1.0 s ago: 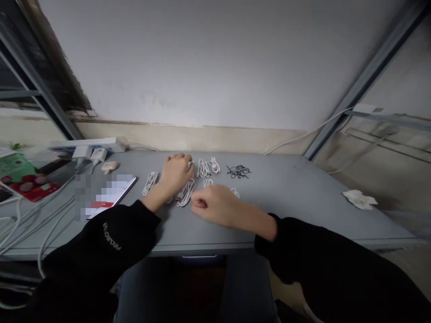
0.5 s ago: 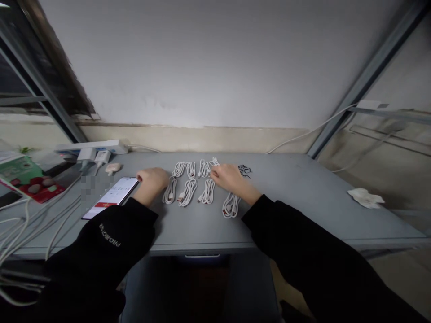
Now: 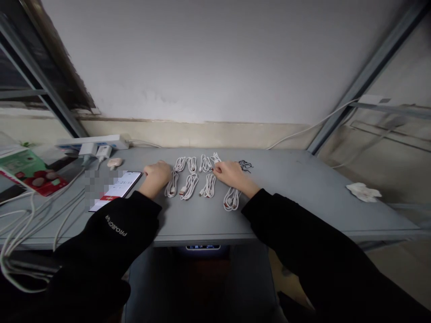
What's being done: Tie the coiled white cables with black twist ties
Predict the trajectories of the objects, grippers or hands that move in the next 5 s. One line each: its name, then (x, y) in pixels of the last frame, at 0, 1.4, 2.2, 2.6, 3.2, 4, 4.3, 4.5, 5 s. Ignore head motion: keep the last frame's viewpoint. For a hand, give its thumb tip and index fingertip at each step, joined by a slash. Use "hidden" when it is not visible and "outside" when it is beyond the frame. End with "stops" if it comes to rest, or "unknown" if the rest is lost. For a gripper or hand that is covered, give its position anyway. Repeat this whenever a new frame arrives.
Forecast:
coiled white cable: hidden (213, 163) (211, 172) (212, 172) (211, 165) (195, 154) stops
black twist tie: hidden hidden hidden hidden hidden hidden (231, 163) (231, 161) (244, 159)
right hand: (217, 170)/(221, 175) (209, 160)/(209, 162) (205, 167)/(206, 170) (205, 166)/(211, 175) (212, 156)/(214, 166) (234, 160)/(234, 161) (234, 166)/(233, 168) (235, 165)/(234, 167) (246, 158)/(244, 159)

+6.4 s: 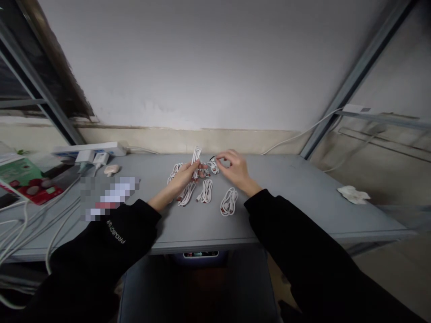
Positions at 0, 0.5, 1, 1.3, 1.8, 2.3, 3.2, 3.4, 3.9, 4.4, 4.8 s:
coiled white cable: (196, 162) (198, 166) (197, 166) (199, 164) (198, 161) (193, 157) (204, 165) (204, 164) (202, 165) (202, 167) (202, 170)
black twist tie: (213, 158) (203, 170) (205, 168) (203, 171) (200, 175) (199, 174) (201, 165) (202, 164) (201, 165) (200, 167) (200, 170)
left hand: (201, 158)/(202, 168) (204, 160)/(203, 170) (204, 159)/(202, 170) (204, 163)/(202, 173) (202, 163)/(200, 172) (197, 158)/(197, 168) (204, 168)/(204, 174) (203, 162)/(202, 174) (202, 156)/(196, 171) (201, 161)/(198, 173) (201, 166)/(198, 177)
right hand: (218, 159)/(216, 162) (206, 172)/(204, 175) (211, 169)/(211, 171) (207, 177)/(204, 173) (199, 178)/(201, 179) (203, 178)/(197, 179) (201, 168)/(202, 167) (203, 166)/(210, 166) (199, 171)/(207, 171) (199, 171)/(202, 163) (197, 176)/(199, 172)

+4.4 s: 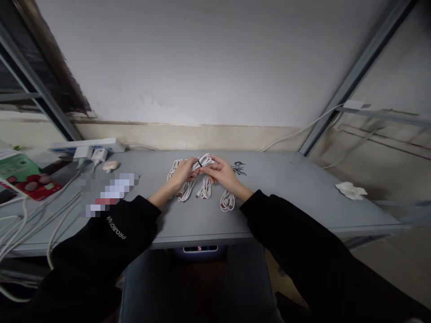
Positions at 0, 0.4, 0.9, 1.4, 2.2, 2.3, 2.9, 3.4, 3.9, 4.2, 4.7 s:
left hand: (201, 157)/(198, 169) (201, 162)/(198, 173) (206, 163)/(205, 165) (206, 158)/(203, 165) (203, 162)/(202, 164) (202, 162)/(202, 164) (202, 158)/(200, 160) (200, 161)/(204, 154) (200, 160)/(195, 147) (203, 158)/(203, 159) (209, 163)/(208, 164)
right hand: (199, 167)/(201, 159) (196, 172)/(199, 169) (200, 165)/(204, 168) (200, 166)/(202, 172) (201, 166)/(203, 169) (201, 165)/(205, 169) (202, 165)/(204, 167) (207, 161)/(210, 164) (201, 170)/(204, 173) (199, 170)/(202, 174) (209, 156)/(210, 161)

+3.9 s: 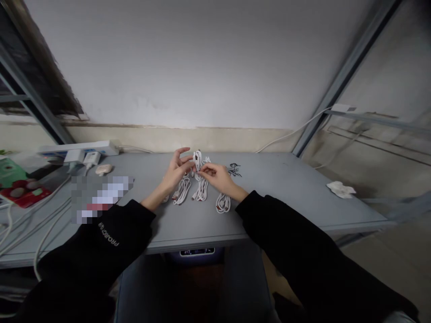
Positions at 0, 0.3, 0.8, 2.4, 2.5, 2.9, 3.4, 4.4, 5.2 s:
coiled white cable: (198, 163) (193, 170) (199, 160) (183, 157) (172, 156) (153, 169) stops
left hand: (195, 162)/(190, 149) (198, 160)/(198, 161) (205, 165)/(203, 166) (189, 157)/(188, 160) (180, 157)/(178, 160) (158, 166)/(154, 170) unknown
right hand: (196, 173)/(200, 176) (194, 173)/(197, 176) (204, 159)/(205, 163) (197, 172)/(192, 166) (199, 171)/(194, 165) (203, 167)/(199, 163) (208, 166)/(203, 164) (210, 166)/(206, 166) (209, 166)/(205, 167)

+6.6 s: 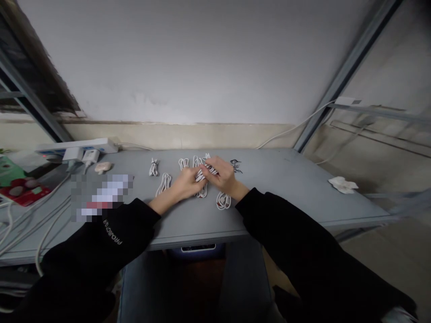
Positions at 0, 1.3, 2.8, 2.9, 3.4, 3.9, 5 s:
coiled white cable: (205, 172) (206, 170) (189, 158) (189, 158) (193, 158) (192, 157) hidden
black twist tie: hidden hidden hidden (234, 159) (231, 160) (228, 151) (198, 161)
left hand: (203, 178)/(202, 181) (206, 173)/(205, 174) (191, 158)/(189, 166) (192, 158)/(190, 166) (196, 159)/(192, 167) (196, 156)/(194, 167) unknown
right hand: (199, 168)/(199, 169) (199, 162)/(209, 172) (239, 156)/(236, 156) (233, 159)/(234, 158) (234, 158)/(233, 161) (233, 150)/(234, 152) (204, 163)/(203, 164)

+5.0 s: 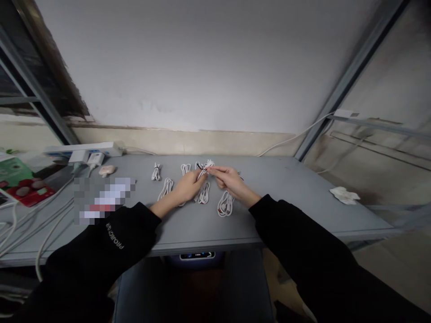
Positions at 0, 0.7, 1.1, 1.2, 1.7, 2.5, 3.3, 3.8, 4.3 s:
black twist tie: (201, 167) (204, 170) (206, 172) (205, 174) (205, 178) (204, 177) (206, 177) (208, 171) (209, 170)
right hand: (207, 169)/(205, 170) (207, 170)/(211, 172) (209, 170)/(216, 169) (208, 170)/(215, 168) (205, 176)/(208, 179) (205, 176)/(208, 176) (203, 175)/(208, 183) (207, 168)/(212, 176) (210, 169)/(213, 177)

